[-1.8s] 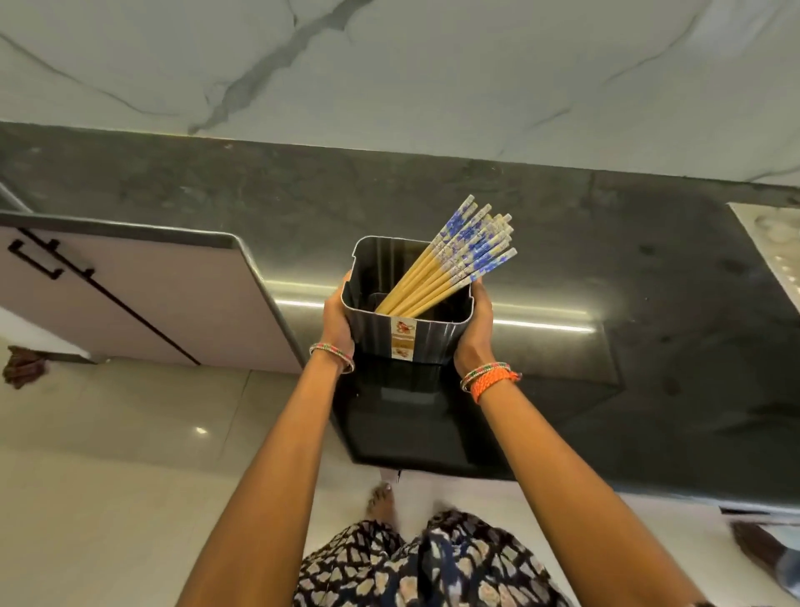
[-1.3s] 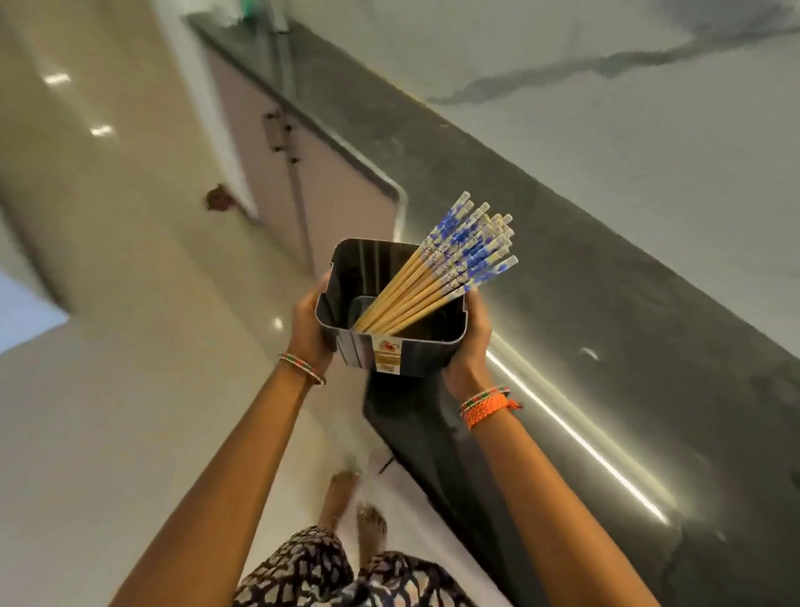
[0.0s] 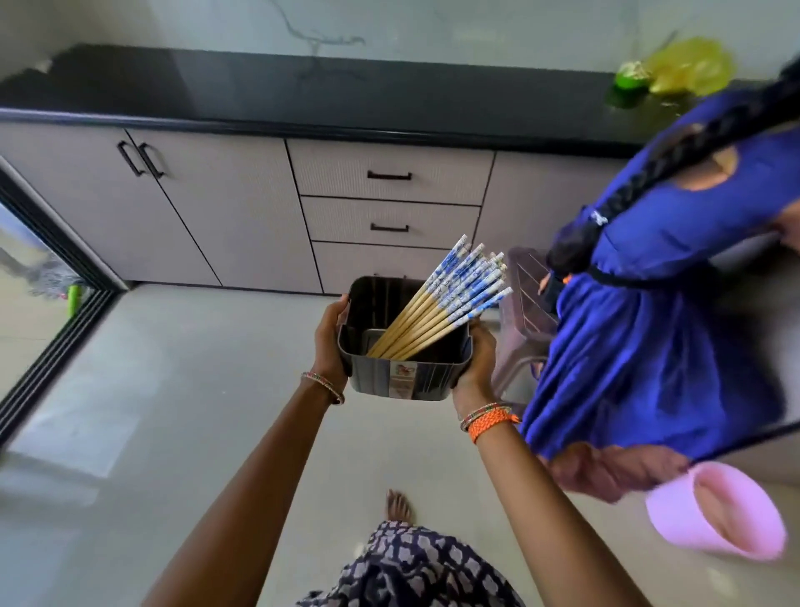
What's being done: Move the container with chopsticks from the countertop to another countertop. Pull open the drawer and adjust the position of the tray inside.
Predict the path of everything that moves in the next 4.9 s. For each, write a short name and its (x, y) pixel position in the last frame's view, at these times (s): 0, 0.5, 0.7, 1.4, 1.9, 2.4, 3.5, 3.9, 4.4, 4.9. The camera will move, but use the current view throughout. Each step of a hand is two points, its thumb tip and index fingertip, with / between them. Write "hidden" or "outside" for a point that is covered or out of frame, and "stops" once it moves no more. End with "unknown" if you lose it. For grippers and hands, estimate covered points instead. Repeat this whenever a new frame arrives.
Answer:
dark ribbed container: (404, 340) (405, 171) (407, 123) (412, 67) (409, 85) stops
kitchen drawer: (390, 174) (390, 174) (390, 174) (390, 174) (390, 174) (388, 172) (385, 180) (382, 199) (378, 215) (378, 215)
white slotted plastic tray: hidden hidden hidden hidden hidden hidden (405, 179) (405, 179) (405, 179) (407, 200)
left hand: (346, 298)/(373, 307) (365, 145)/(384, 151) (371, 103)/(390, 102) (387, 54)/(399, 54) (369, 71)/(378, 76) (379, 151)/(385, 155) (381, 181)/(380, 188) (377, 222)/(379, 226) (371, 235)/(376, 242) (366, 178)/(378, 182)
right hand: (461, 313)/(446, 312) (443, 158)/(435, 156) (441, 112)/(435, 108) (438, 64)/(432, 59) (439, 91)/(437, 89) (397, 166)/(391, 161) (395, 181)/(393, 178) (389, 222)/(384, 220) (386, 230)/(391, 238) (379, 180)/(395, 187)

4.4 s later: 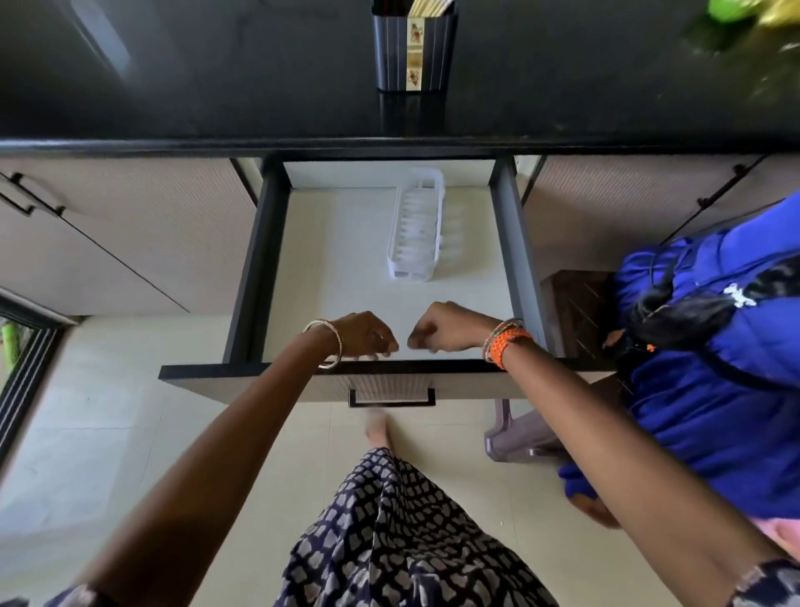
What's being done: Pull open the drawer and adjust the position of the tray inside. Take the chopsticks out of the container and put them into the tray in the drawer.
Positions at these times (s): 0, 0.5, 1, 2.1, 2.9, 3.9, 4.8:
white slotted plastic tray: (416, 225) (413, 210) (395, 227) (395, 296) hidden (394, 302) (394, 302)
pair of blue-tipped chopsticks: hidden hidden hidden hidden hidden (440, 13) (410, 127)
left hand: (386, 348)/(395, 353) (362, 219)/(379, 221) (353, 255)/(376, 229) (370, 301)/(366, 287) (393, 36)/(399, 24) (375, 63)/(388, 48) (381, 143)/(390, 159)
right hand: (411, 347)/(418, 352) (381, 217)/(404, 221) (413, 262)/(414, 266) (418, 274)/(425, 273) outside/(467, 3) outside (433, 108)/(444, 90)

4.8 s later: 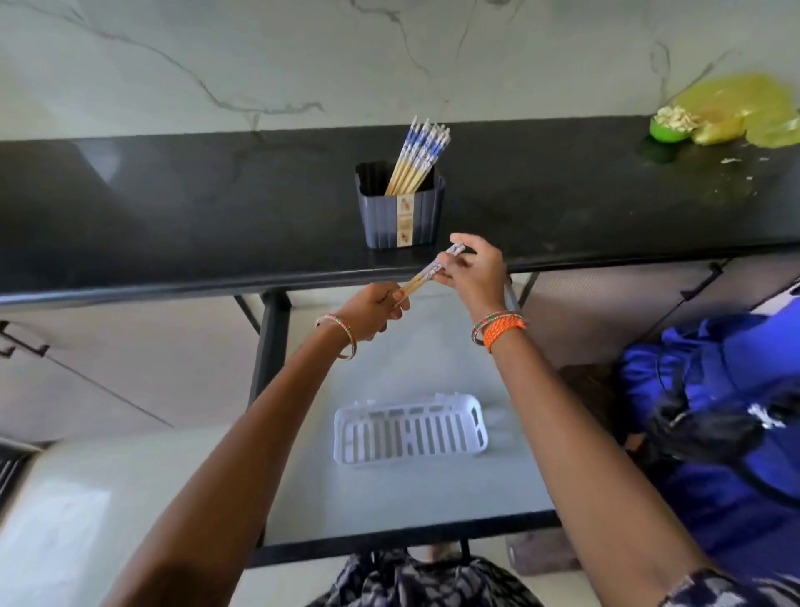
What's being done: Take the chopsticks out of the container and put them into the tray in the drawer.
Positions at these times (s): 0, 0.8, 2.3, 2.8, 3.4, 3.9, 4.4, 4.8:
pair of blue-tipped chopsticks: (422, 277) (403, 445) (407, 457) stops
pair of blue-tipped chopsticks: hidden hidden hidden (430, 163) (472, 140) (420, 393) (411, 425) (404, 431)
left hand: (395, 293)/(406, 310) (333, 439)/(324, 443) (379, 205)/(386, 188) (377, 204)/(384, 191) (357, 223)/(371, 208) (334, 420)/(336, 424) (336, 438)/(332, 436) (337, 437)/(333, 437)
right hand: (443, 258)/(450, 240) (435, 440)/(418, 438) (444, 132)/(447, 148) (443, 134)/(451, 138) (551, 80)/(543, 94) (483, 373)/(481, 386) (458, 399)/(457, 405) (450, 409)/(448, 412)

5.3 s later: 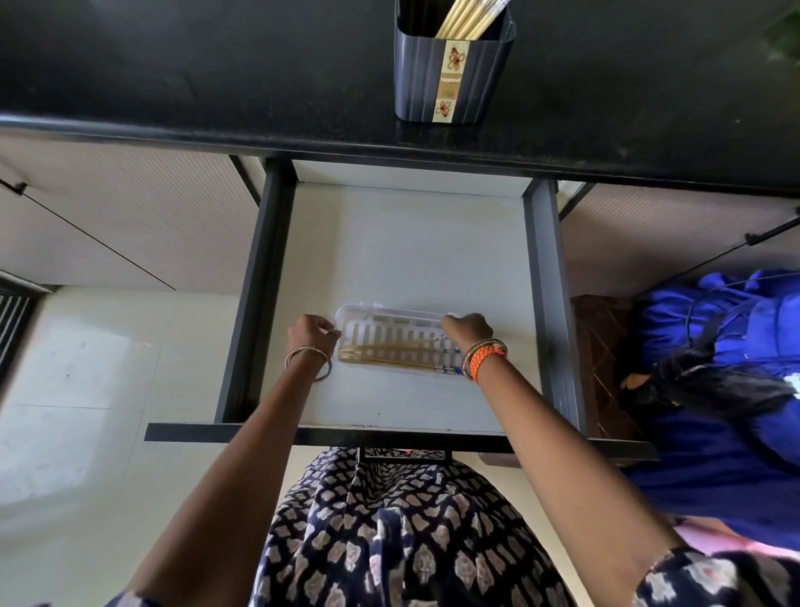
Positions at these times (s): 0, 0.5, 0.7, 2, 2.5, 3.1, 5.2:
pair of blue-tipped chopsticks: hidden hidden hidden (482, 21) (463, 31) outside (405, 327)
left hand: (338, 332)/(333, 332) (338, 332)/(333, 330) (337, 332)/(333, 332) (416, 40)/(408, 38) (392, 56)/(384, 56) (380, 40)/(369, 28) (335, 330)/(334, 331)
right hand: (444, 323)/(440, 328) (426, 336)/(408, 334) (422, 340)/(401, 347) outside outside outside (445, 324)/(446, 322)

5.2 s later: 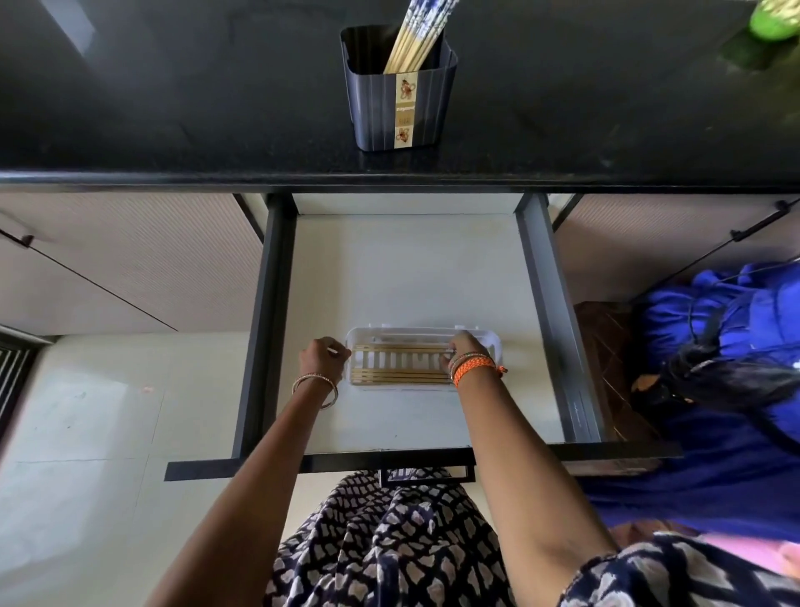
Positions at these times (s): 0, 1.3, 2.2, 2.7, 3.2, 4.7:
pair of blue-tipped chopsticks: hidden (432, 5) outside outside (430, 312) (424, 352)
left hand: (347, 354)/(345, 355) (370, 77)/(376, 81) (385, 54)/(386, 32) (464, 18)/(445, 26) (381, 311)/(384, 273) (359, 152)/(380, 129)
right hand: (456, 339)/(455, 337) (439, 2)/(440, 8) outside outside (449, 310)/(427, 299) (451, 163)/(432, 164)

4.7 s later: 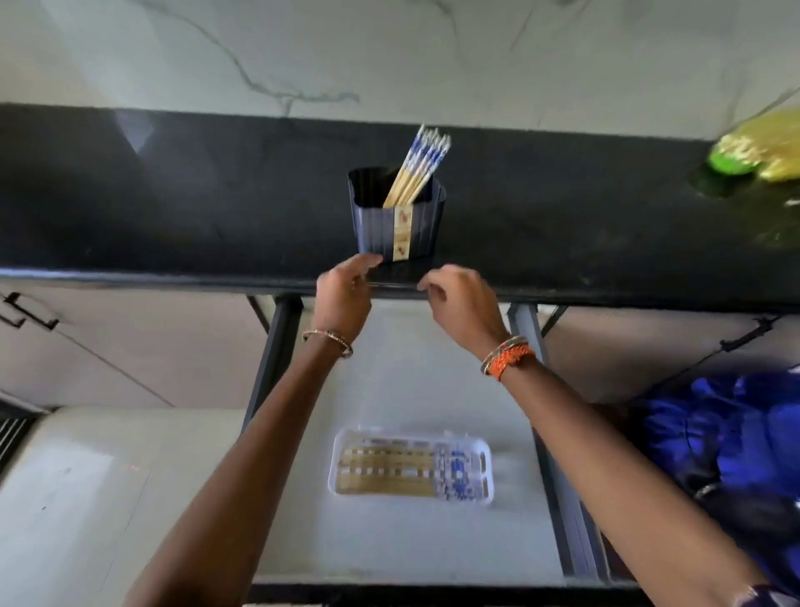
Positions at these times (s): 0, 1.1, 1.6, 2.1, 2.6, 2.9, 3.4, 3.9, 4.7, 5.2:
pair of blue-tipped chopsticks: hidden (435, 168) (492, 115) (442, 258) (412, 425) (403, 457) (399, 454) (398, 453) hidden hidden
left hand: (355, 275)/(375, 257) (377, 195)/(378, 193) (449, 163)/(440, 114) (430, 274)/(398, 275) (325, 434)/(325, 414) (339, 459)/(333, 458) (339, 459)/(333, 456) (336, 451)/(333, 448) (363, 191)/(365, 179) (359, 203)/(363, 198)
right hand: (436, 286)/(420, 285) (463, 132)/(462, 133) (574, 52)/(565, 47) (471, 251)/(469, 222) (441, 426)/(426, 414) (430, 453)/(421, 446) (430, 460)/(406, 447) (419, 453)/(407, 459) (445, 146)/(451, 162) (436, 145)/(436, 157)

